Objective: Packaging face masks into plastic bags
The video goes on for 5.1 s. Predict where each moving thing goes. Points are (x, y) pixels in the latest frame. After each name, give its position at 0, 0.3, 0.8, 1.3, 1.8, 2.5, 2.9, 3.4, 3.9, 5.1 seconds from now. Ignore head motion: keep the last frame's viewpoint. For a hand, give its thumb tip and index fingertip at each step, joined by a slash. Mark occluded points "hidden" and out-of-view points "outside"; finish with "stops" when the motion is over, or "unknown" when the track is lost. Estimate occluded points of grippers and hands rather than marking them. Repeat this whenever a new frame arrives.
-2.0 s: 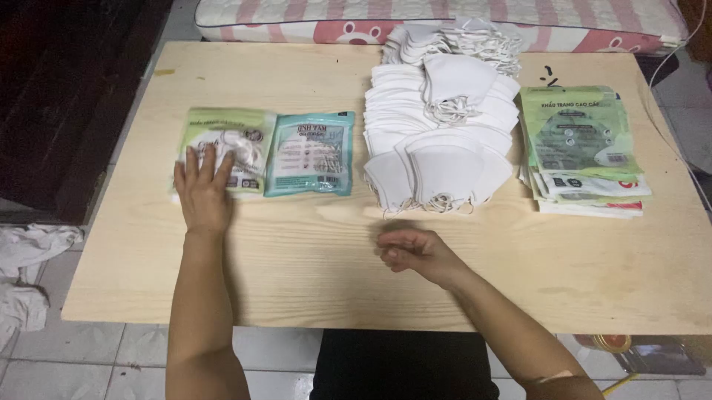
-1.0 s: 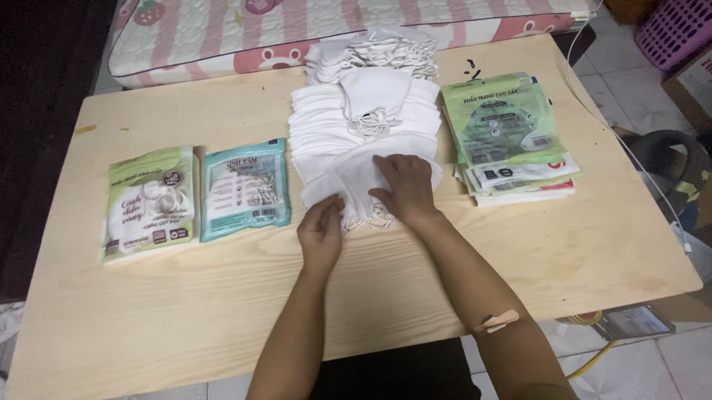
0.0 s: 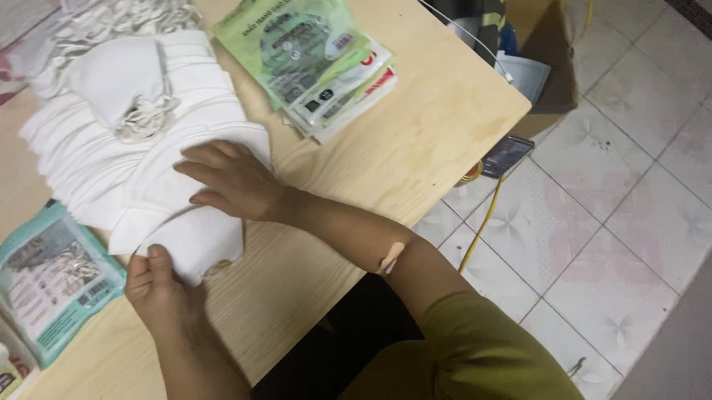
white folded face mask: hidden (196, 173) (192, 182) (195, 242) (201, 250) hidden hidden hidden hidden hidden
white folded face mask: hidden hidden hidden hidden (193, 174) (192, 177) (187, 223) (202, 246) hidden hidden
white folded face mask: hidden hidden hidden hidden hidden hidden hidden (185, 171) (186, 175) (185, 244)
left hand: (156, 246)/(160, 240) (155, 248)/(159, 240) (152, 254)/(158, 245) (146, 256)/(150, 234) (153, 253)/(162, 238) (158, 250)/(168, 249) (155, 248)/(159, 230) (148, 249)/(158, 231) (157, 249)/(158, 230) (140, 257)/(144, 232)
right hand: (193, 201)/(176, 168) (212, 204)/(183, 151) (207, 178)/(203, 181) (197, 215)/(193, 206) (201, 227)/(200, 221) (214, 192)/(201, 175) (194, 195)/(194, 190) (199, 225)/(201, 218) (211, 192)/(190, 146) (192, 221)/(195, 212)

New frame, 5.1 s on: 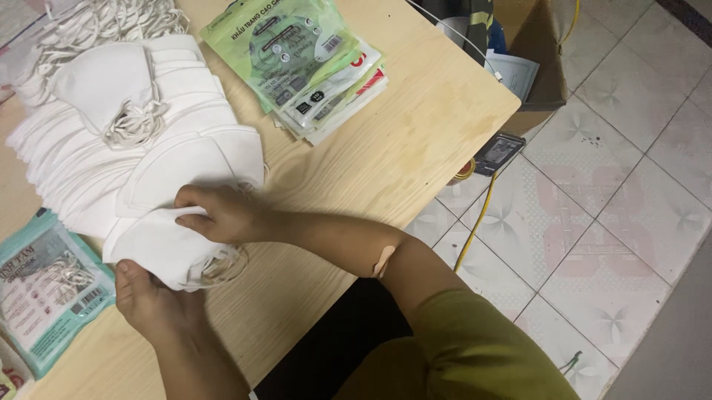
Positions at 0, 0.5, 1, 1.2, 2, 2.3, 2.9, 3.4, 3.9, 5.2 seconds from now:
bunch of white face masks: (172, 249) (178, 249) (185, 248) (188, 248) (198, 246) (200, 243) (195, 250) (192, 247) (192, 250) (179, 252)
white folded face mask: hidden (173, 172) (173, 181) (182, 168) (197, 240) hidden hidden hidden hidden hidden
white folded face mask: hidden hidden hidden hidden hidden (166, 192) (195, 162) (190, 241) hidden hidden
white folded face mask: hidden hidden hidden hidden hidden hidden hidden (171, 180) (174, 179) (180, 246)
left hand: (126, 259)/(130, 234) (139, 256)/(139, 236) (144, 256)/(145, 237) (150, 254)/(147, 239) (140, 254)/(152, 242) (151, 251)/(155, 238) (156, 258)/(158, 243) (136, 256)/(136, 240) (138, 254)/(142, 245) (129, 259)/(126, 242)
right hand: (180, 222)/(182, 213) (171, 196)/(175, 181) (189, 168)/(188, 165) (205, 147)/(202, 138) (195, 213)/(198, 204) (185, 187)/(172, 164) (220, 135)/(225, 129) (182, 218)/(187, 210) (188, 189)/(171, 148) (174, 224)/(178, 218)

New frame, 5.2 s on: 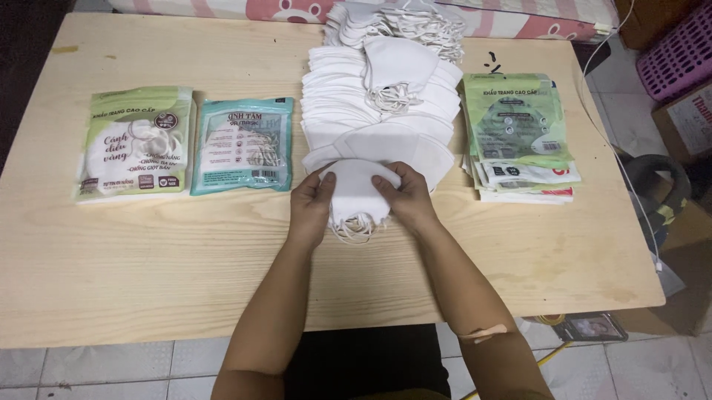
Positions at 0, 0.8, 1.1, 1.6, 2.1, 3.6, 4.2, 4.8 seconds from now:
white folded face mask: hidden (380, 143) (381, 151) (365, 195) (359, 195) hidden hidden hidden
white folded face mask: hidden hidden hidden hidden hidden (409, 202) (360, 196) hidden
right hand: (373, 175)/(378, 174) (388, 153)/(394, 125) (392, 141)/(397, 133) (376, 176)/(377, 167) (368, 174)/(371, 169) (399, 183)/(400, 169) (365, 176)/(368, 167) (412, 159)/(421, 136)

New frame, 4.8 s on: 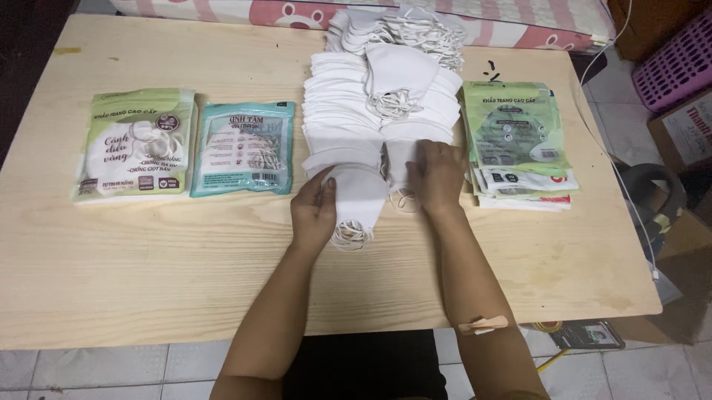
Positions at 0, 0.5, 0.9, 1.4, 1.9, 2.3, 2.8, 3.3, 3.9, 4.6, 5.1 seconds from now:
bunch of white face masks: (355, 200) (353, 199) (356, 204) (358, 207) (286, 188) (325, 188) (357, 196) stops
white folded face mask: (409, 162) (407, 165) (369, 206) (362, 206) hidden hidden hidden hidden hidden hidden hidden
white folded face mask: hidden hidden hidden hidden (344, 197) (372, 196) hidden hidden hidden hidden hidden
white folded face mask: hidden hidden hidden hidden hidden hidden (409, 154) (412, 167) (369, 204) hidden hidden
left hand: (327, 180)/(331, 167) (321, 177)/(328, 167) (326, 174)/(336, 165) (341, 181)/(345, 168) (286, 176)/(296, 166) (294, 169)/(298, 162) (327, 178)/(332, 163) stops
right hand: (412, 166)/(421, 144) (423, 148)/(429, 141) (371, 190)/(373, 171) (361, 188)/(362, 174) (348, 203)/(356, 166) (373, 198)/(375, 168) (413, 165)/(423, 138) (431, 154)/(432, 150) (372, 184)/(373, 174) (413, 170)/(423, 152) (417, 168)/(430, 148)

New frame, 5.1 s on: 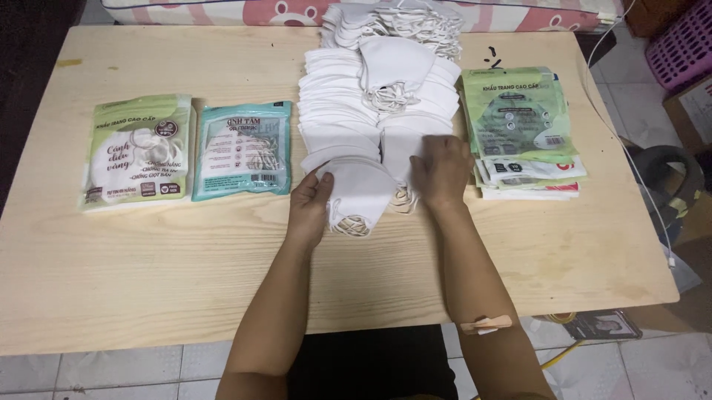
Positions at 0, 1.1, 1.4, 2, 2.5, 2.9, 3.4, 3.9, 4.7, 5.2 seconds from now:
white folded face mask: (407, 153) (363, 195) hidden hidden hidden hidden hidden hidden hidden hidden
white folded face mask: hidden hidden hidden (404, 158) (366, 197) hidden hidden hidden hidden hidden
white folded face mask: hidden hidden hidden hidden hidden hidden (405, 159) (389, 177) hidden hidden
left hand: (326, 175)/(329, 162) (325, 173)/(330, 161) (329, 174)/(333, 160) (326, 173)/(327, 157) (327, 173)/(328, 159) (334, 177)/(332, 161) (331, 175)/(329, 162) (328, 174)/(327, 160) (333, 177)/(327, 161) (336, 183)/(342, 176)
right hand: (414, 161)/(426, 140) (365, 175)/(370, 171) (382, 161)/(378, 157) (415, 151)/(418, 145) (366, 184)/(372, 175) (376, 164)/(378, 159) (413, 160)/(420, 147) (405, 164)/(412, 141) (407, 153)/(410, 138) (425, 150)/(426, 142)

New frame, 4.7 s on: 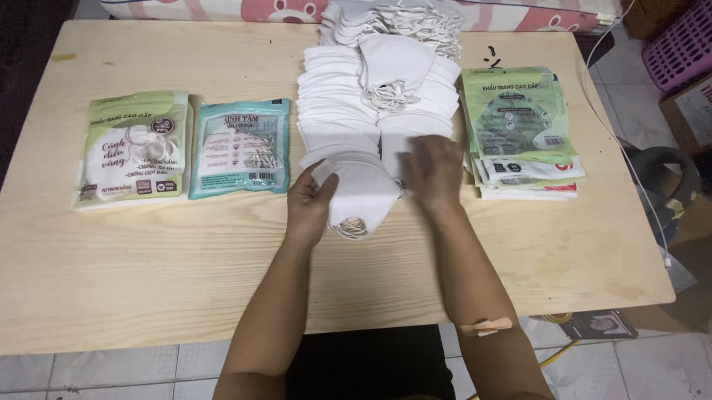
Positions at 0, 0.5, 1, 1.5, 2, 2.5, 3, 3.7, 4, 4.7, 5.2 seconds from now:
bunch of white face masks: (360, 192) (360, 193) (360, 195) (360, 192) (341, 181) (354, 188) (358, 192) stops
white folded face mask: (405, 153) (404, 156) (368, 193) hidden hidden hidden hidden hidden hidden hidden hidden
white folded face mask: hidden hidden hidden hidden (406, 164) (406, 164) (370, 197) hidden hidden hidden hidden
white folded face mask: hidden hidden hidden hidden hidden hidden hidden (407, 156) (408, 162) (368, 190) hidden
left hand: (333, 176)/(328, 159) (336, 182)/(342, 175) (330, 175)/(336, 166) (328, 169)/(332, 163) (302, 163)/(311, 157) (325, 170)/(327, 163) (325, 169)/(335, 165) (333, 173)/(338, 164) (332, 173)/(334, 162) (329, 172)/(333, 163) (336, 174)/(338, 162)
right hand: (407, 153)/(411, 138) (425, 149)/(427, 141) (377, 185)/(384, 170) (418, 146)/(419, 141) (415, 164)/(428, 144) (415, 156)/(421, 148) (380, 178)/(383, 168) (410, 149)/(413, 138) (421, 156)/(431, 151) (378, 174)/(383, 165) (405, 145)/(403, 139)

